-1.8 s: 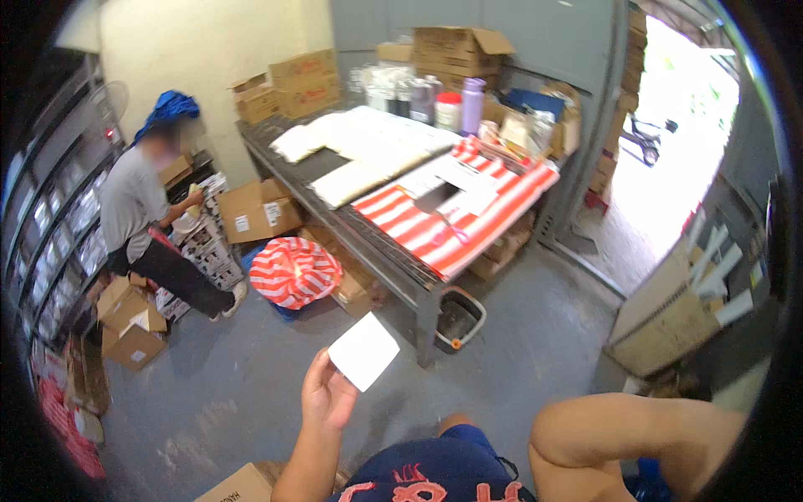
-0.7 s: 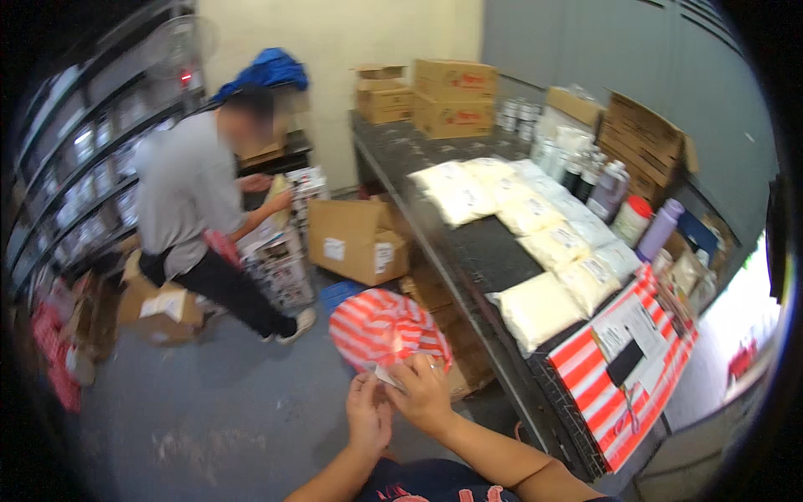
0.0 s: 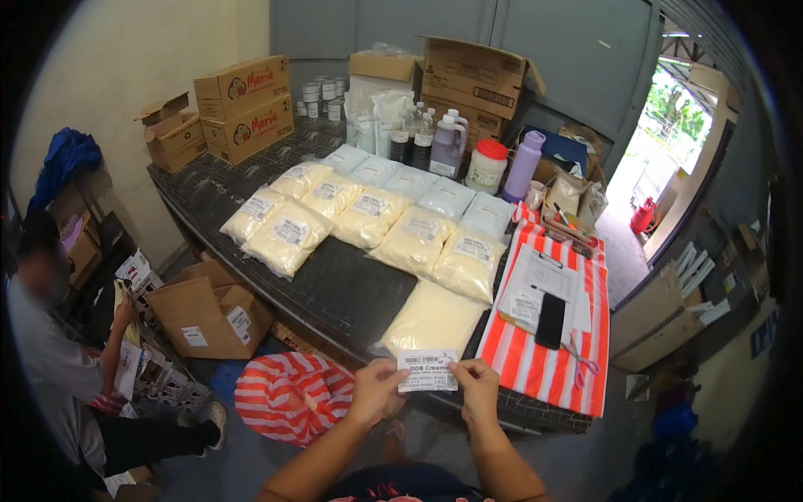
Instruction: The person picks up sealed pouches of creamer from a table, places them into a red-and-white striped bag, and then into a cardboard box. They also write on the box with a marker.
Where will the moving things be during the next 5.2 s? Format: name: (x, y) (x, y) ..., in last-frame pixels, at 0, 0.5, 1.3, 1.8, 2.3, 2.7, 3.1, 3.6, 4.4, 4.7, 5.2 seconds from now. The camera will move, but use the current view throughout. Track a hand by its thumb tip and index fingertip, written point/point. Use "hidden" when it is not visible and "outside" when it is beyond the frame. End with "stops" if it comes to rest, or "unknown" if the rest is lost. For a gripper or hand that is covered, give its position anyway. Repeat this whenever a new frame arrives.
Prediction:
white printed sticker label: (427, 370) (440, 325) (438, 328) (440, 332) (355, 263) (332, 258) stops
clear pouch of creamer powder: (433, 323) (433, 323) (433, 323) (435, 335) (353, 268) (333, 266) stops
left hand: (404, 372)/(403, 370) (422, 313)/(417, 312) (422, 318)/(416, 310) (422, 319)/(408, 294) (340, 249)/(327, 223) (314, 276)/(307, 253) (280, 361)/(275, 351) (320, 416)/(308, 412) (247, 396)/(235, 382) (238, 393)/(233, 372) (245, 396)/(237, 378)
right hand: (449, 366)/(452, 370) (457, 328)/(463, 330) (456, 331)/(467, 335) (457, 345)/(480, 328) (376, 280)/(399, 259) (401, 323)/(405, 317) (416, 335)/(419, 332) (423, 336)/(427, 330) (298, 414)/(297, 412) (321, 395)/(326, 394) (325, 397)/(334, 394)

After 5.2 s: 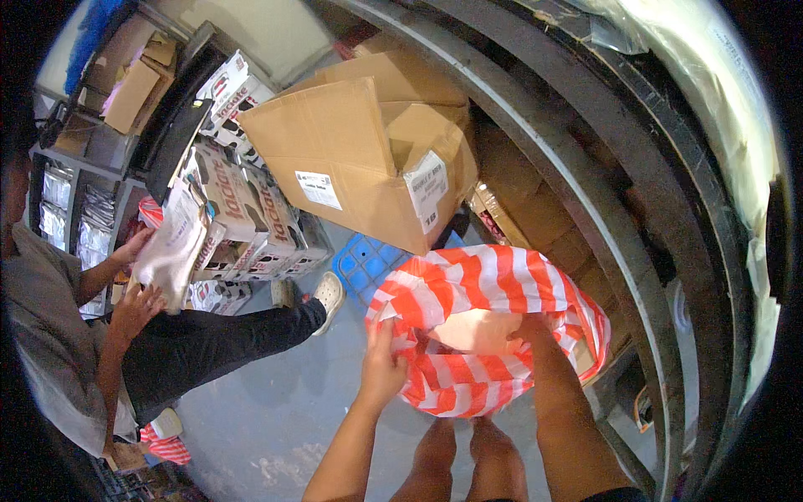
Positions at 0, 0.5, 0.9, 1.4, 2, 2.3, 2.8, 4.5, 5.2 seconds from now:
red-and-white striped plastic bag: (483, 329) (472, 358) (479, 364) (475, 365) (450, 341) (438, 341) (414, 368) outside (656, 498)
clear pouch of creamer powder: (477, 331) (484, 408) hidden hidden hidden hidden hidden hidden hidden
left hand: (396, 357)/(390, 316) (408, 368)/(383, 324) (387, 357)/(381, 319) (405, 363)/(391, 325) (383, 388)/(372, 346) (390, 384)/(379, 349) (332, 371)/(331, 352) unknown
right hand: (509, 335)/(521, 330) (497, 448)/(506, 439) unknown

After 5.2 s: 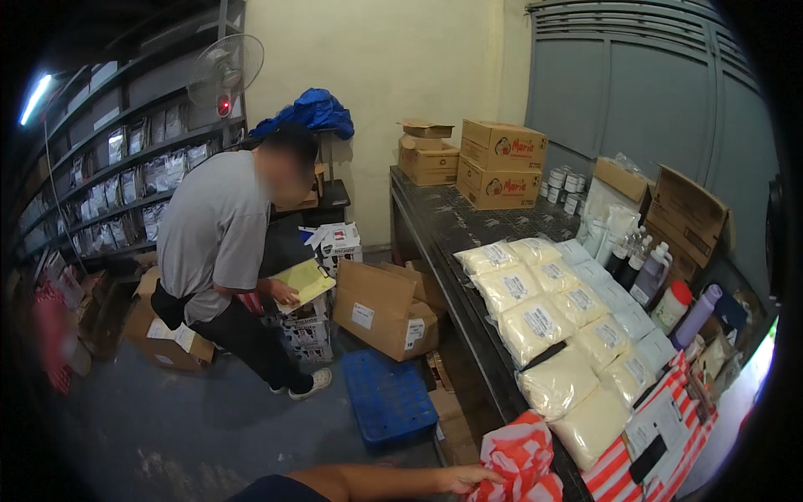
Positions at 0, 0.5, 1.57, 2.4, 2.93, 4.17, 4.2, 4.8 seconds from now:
red-and-white striped plastic bag: (517, 462) (506, 445) (517, 481) hidden hidden hidden hidden hidden
left hand: (501, 474)/(512, 471) (501, 481)/(508, 466) (516, 480)/(518, 473) (354, 479)/(349, 474) (375, 478)/(372, 470) (358, 254)/(344, 248) stops
right hand: (521, 491)/(520, 481) outside/(522, 488) (519, 478)/(522, 469) (521, 480)/(526, 473) (524, 497)/(530, 491) (565, 403)/(569, 416) (565, 403)/(569, 416) unknown

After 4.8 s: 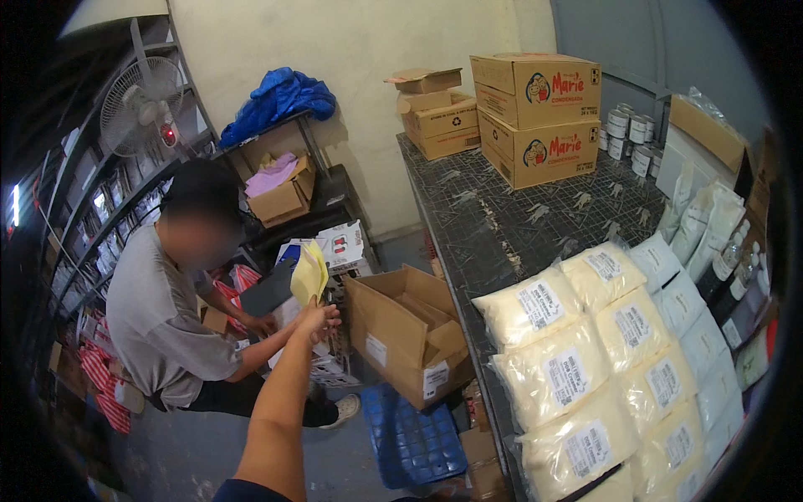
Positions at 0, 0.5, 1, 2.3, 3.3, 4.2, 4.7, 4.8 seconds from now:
clear pouch of creamer powder: (611, 489) (611, 489) (611, 489) outside outside outside stops
left hand: (332, 307)/(317, 295) (343, 308)/(325, 292) (506, 445)/(521, 436) outside outside outside outside outside

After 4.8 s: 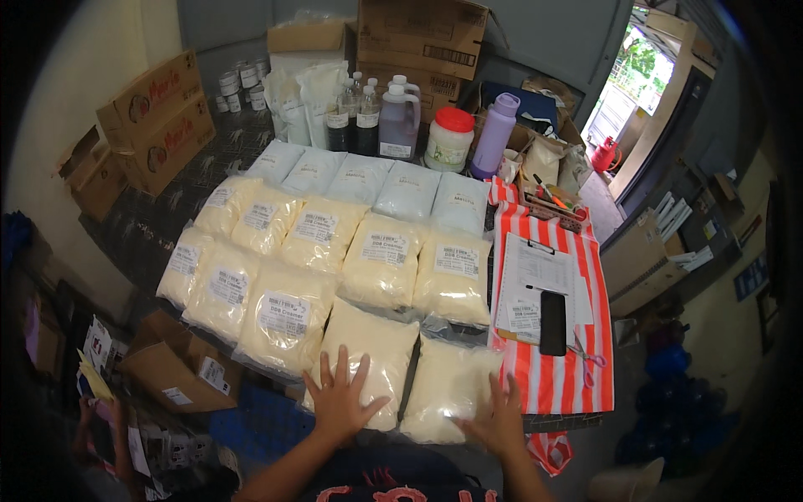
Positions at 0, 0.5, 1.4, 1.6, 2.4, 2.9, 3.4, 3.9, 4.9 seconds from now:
clear pouch of creamer powder: (450, 389) (449, 366) stops
white printed sticker label: (524, 316) (524, 316) (524, 316) (524, 311) (529, 320) (507, 375) (478, 355) (485, 347) (492, 340)
left hand: (387, 397)/(366, 359) (393, 373)/(373, 336) (456, 392)/(443, 349) (455, 390)/(443, 348) (454, 388)/(441, 347) (492, 387)/(494, 363) (474, 373)/(473, 348) (475, 370)/(479, 344) (481, 364)/(485, 339)
right hand: (451, 423)/(487, 378) (433, 403)/(462, 363) (517, 325)/(513, 301) (517, 325)/(514, 301) (521, 315)/(520, 296) (498, 351)/(497, 348) (490, 374)/(486, 369) (493, 374)/(490, 367) (500, 370)/(497, 362)

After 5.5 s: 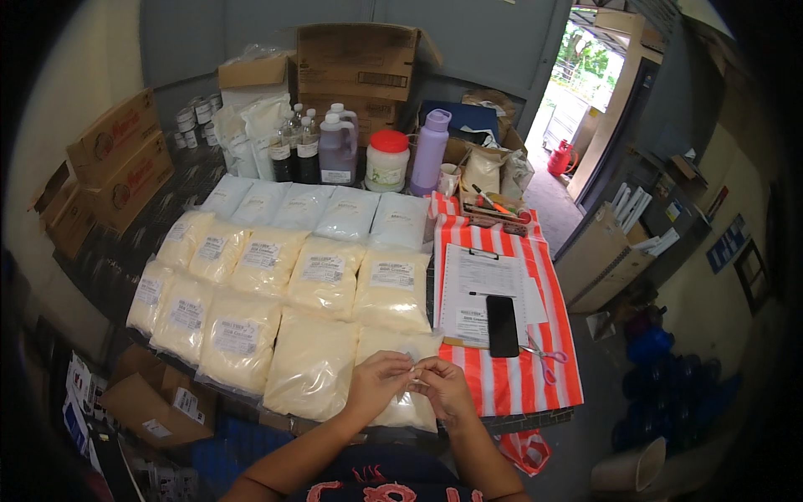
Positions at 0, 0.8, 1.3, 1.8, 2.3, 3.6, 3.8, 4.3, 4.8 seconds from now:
white printed sticker label: (409, 366) (390, 363) (330, 355) (319, 355) (312, 355) (312, 346) stops
white printed sticker label: (470, 324) (470, 324) (470, 324) (470, 324) (470, 324) (470, 324) (470, 324) (470, 321) (425, 327)
left hand: (409, 374)/(411, 365) (373, 358)/(376, 352) (314, 347)/(316, 348) (321, 360)/(309, 343) (302, 346)/(290, 328) (350, 362)/(339, 332) (363, 371)/(352, 339) (366, 362)/(341, 326) (409, 369)/(403, 331)
right hand: (418, 370)/(415, 366) (401, 363)/(398, 364) (423, 363)/(432, 349) (347, 366)/(353, 357) (339, 360)/(349, 359) (442, 349)/(443, 340) (479, 340)/(482, 325) (477, 331)/(470, 307) (428, 315)/(428, 317)

